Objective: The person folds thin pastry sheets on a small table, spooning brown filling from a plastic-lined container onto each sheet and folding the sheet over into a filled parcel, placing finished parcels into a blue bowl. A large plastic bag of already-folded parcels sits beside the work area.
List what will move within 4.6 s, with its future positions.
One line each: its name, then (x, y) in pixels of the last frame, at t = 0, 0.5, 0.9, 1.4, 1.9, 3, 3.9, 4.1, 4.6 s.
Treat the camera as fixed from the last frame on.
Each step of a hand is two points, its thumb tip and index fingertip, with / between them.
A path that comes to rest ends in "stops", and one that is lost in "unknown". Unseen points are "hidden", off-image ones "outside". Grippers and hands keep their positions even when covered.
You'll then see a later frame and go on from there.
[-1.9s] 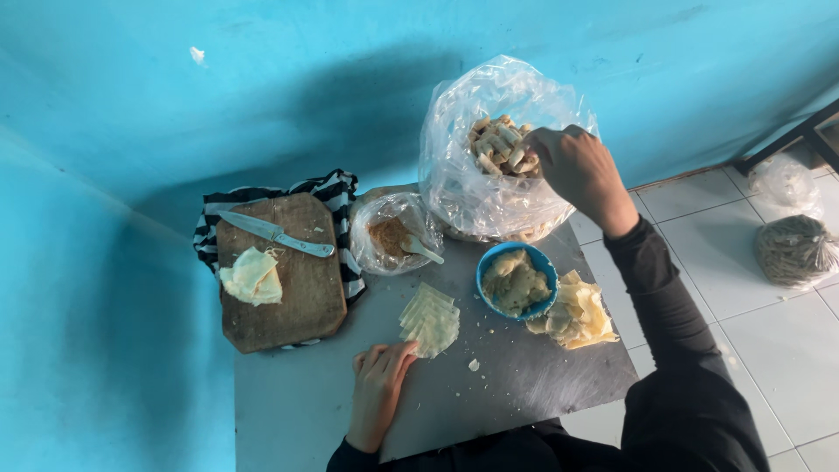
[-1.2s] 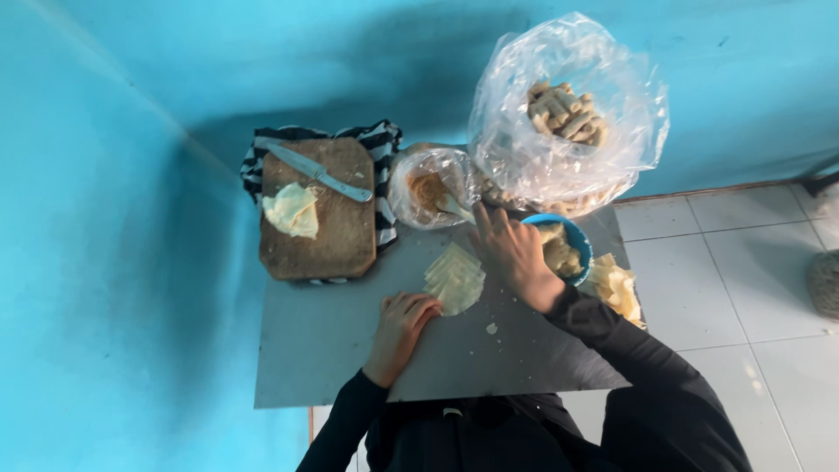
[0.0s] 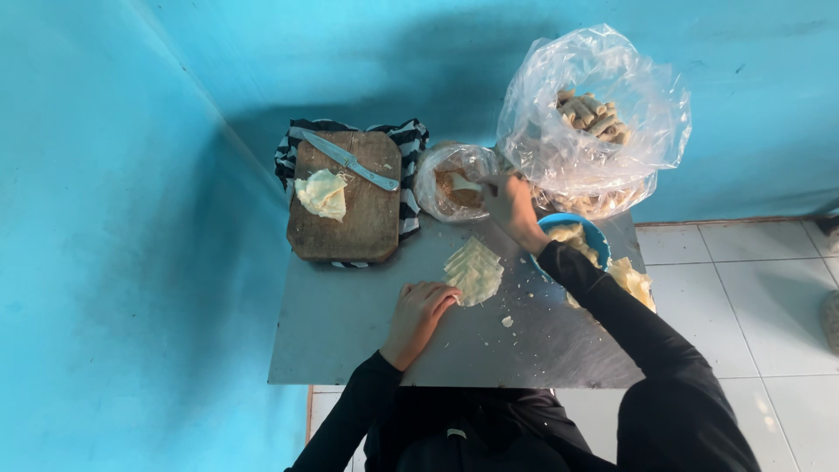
pale plastic spoon: (467, 185) (484, 218) (499, 275) (490, 281) (487, 284) (490, 289) (480, 204) stops
left hand: (453, 301)/(456, 293) (451, 304)/(455, 295) (455, 294)/(454, 288) (455, 289)/(451, 284) (456, 289)/(451, 284) (452, 295)/(453, 286) (454, 294)/(460, 281) (455, 295)/(460, 276) (454, 302)/(463, 287)
right hand: (484, 181)/(474, 175) (521, 221)/(509, 216) (538, 280)/(527, 272) (528, 292)/(518, 277) (530, 315)/(512, 287) (530, 302)/(521, 288) (504, 252)/(497, 230) (503, 290)/(495, 274) (491, 300)/(485, 283)

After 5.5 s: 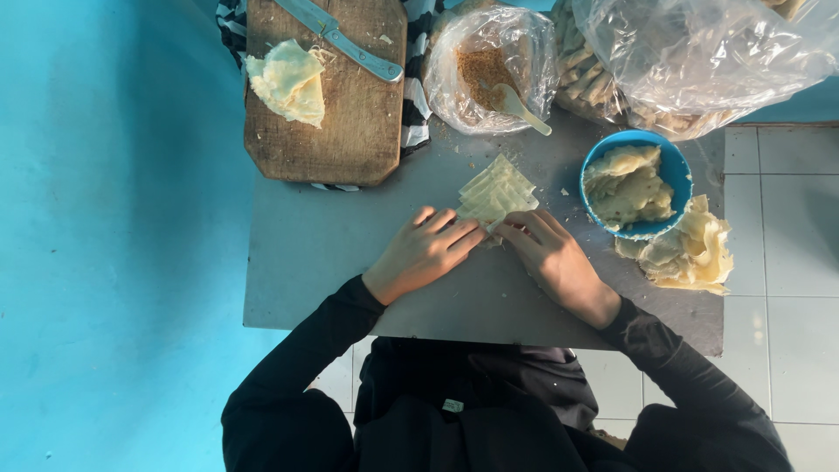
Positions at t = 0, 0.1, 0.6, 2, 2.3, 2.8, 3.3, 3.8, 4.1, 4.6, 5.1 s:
left hand: (467, 247)/(480, 229) (465, 246)/(481, 229) (468, 250)/(481, 229) (481, 234)/(480, 224) (481, 240)/(480, 223) (485, 222)/(472, 216) (487, 221)/(474, 212) (482, 223)/(479, 212) (483, 216)/(477, 210) (483, 214)/(475, 209) (486, 218)/(488, 197)
right hand: (512, 250)/(499, 227) (511, 251)/(500, 228) (526, 264)/(498, 241) (504, 234)/(504, 222) (501, 242)/(505, 222) (496, 219)/(506, 215) (503, 224)/(500, 211) (498, 225)/(502, 214) (500, 216)/(508, 209) (501, 220)/(497, 207) (501, 219)/(497, 205)

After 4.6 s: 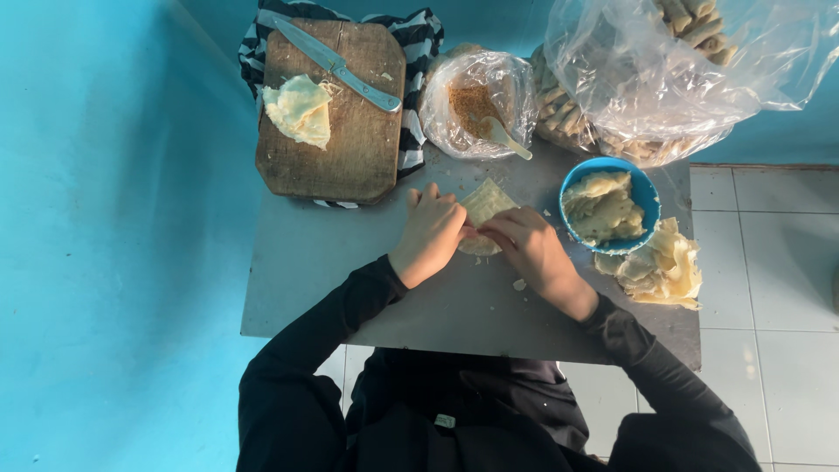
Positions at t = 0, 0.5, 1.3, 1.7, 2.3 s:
left hand: (473, 233)/(465, 228) (475, 236)/(477, 216) (474, 229)/(471, 219) (472, 232)/(474, 214) (471, 228)/(470, 203)
right hand: (488, 238)/(485, 226) (489, 237)/(485, 224) (493, 236)/(488, 218) (495, 231)/(490, 213) (494, 231)/(487, 208)

